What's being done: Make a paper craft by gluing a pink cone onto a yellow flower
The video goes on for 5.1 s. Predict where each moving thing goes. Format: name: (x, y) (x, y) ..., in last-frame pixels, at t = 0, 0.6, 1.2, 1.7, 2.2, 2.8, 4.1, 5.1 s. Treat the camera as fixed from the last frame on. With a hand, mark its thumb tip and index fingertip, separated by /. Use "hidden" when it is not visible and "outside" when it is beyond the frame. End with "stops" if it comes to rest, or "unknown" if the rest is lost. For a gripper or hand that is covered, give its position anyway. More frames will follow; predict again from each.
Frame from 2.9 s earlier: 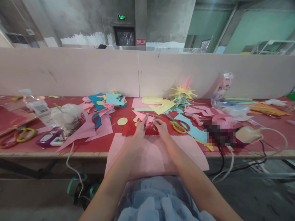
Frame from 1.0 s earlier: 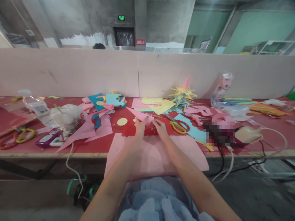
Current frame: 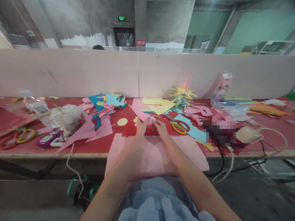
pink paper cone: (143, 116) (142, 116) (143, 116) (144, 118) (160, 124) (156, 133) stops
left hand: (149, 118)/(145, 116) (148, 117)/(144, 116) (150, 118)/(145, 116) (149, 117)/(145, 115) (149, 120)/(151, 117) (154, 119)/(153, 121) (154, 120)/(157, 120) (153, 119)/(152, 120)
right hand: (154, 120)/(151, 122) (152, 122)/(150, 122) (153, 122)/(152, 122) (153, 121)/(154, 119) (164, 119)/(161, 117) (158, 122)/(155, 122) (158, 118)/(153, 118) (157, 116)/(154, 118)

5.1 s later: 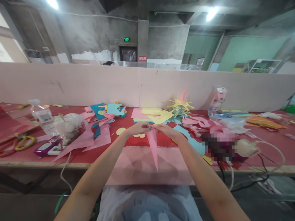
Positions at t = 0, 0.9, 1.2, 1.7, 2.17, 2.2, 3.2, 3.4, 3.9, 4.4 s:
pink paper cone: (153, 144) (154, 133) (152, 128) (149, 128) (147, 130) stops
left hand: (151, 129)/(151, 130) (151, 121)/(149, 125) (147, 117)/(149, 122) (144, 120)/(147, 122) (147, 122)/(147, 125) (147, 122)/(147, 125) (147, 125)/(148, 124) (147, 124)/(148, 125) stops
right hand: (155, 127)/(152, 128) (152, 121)/(153, 123) (152, 117)/(154, 120) (152, 118)/(153, 121) (150, 121)/(151, 125) (150, 121)/(151, 125) (150, 122)/(151, 123) (150, 122)/(150, 122) stops

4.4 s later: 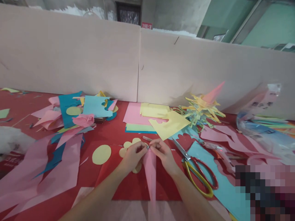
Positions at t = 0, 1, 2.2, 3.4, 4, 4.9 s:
pink paper cone: (150, 171) (159, 174) (155, 170) (150, 169) (150, 156) (155, 161)
left hand: (148, 147)/(147, 151) (143, 143)/(147, 151) (143, 143)/(144, 149) (142, 143)/(143, 139) (143, 144)/(143, 143) (143, 142)/(143, 139)
right hand: (152, 148)/(152, 146) (156, 146)/(157, 146) (152, 144)/(150, 148) (152, 145)/(153, 154) (153, 143)/(152, 149) (154, 143)/(154, 150)

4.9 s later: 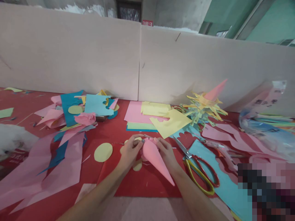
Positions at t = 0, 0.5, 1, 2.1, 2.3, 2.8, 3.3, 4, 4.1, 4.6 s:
pink paper cone: (155, 158) (151, 163) (154, 158) (153, 171) (154, 172) (159, 164) (160, 167) (157, 170) (155, 170) (154, 172)

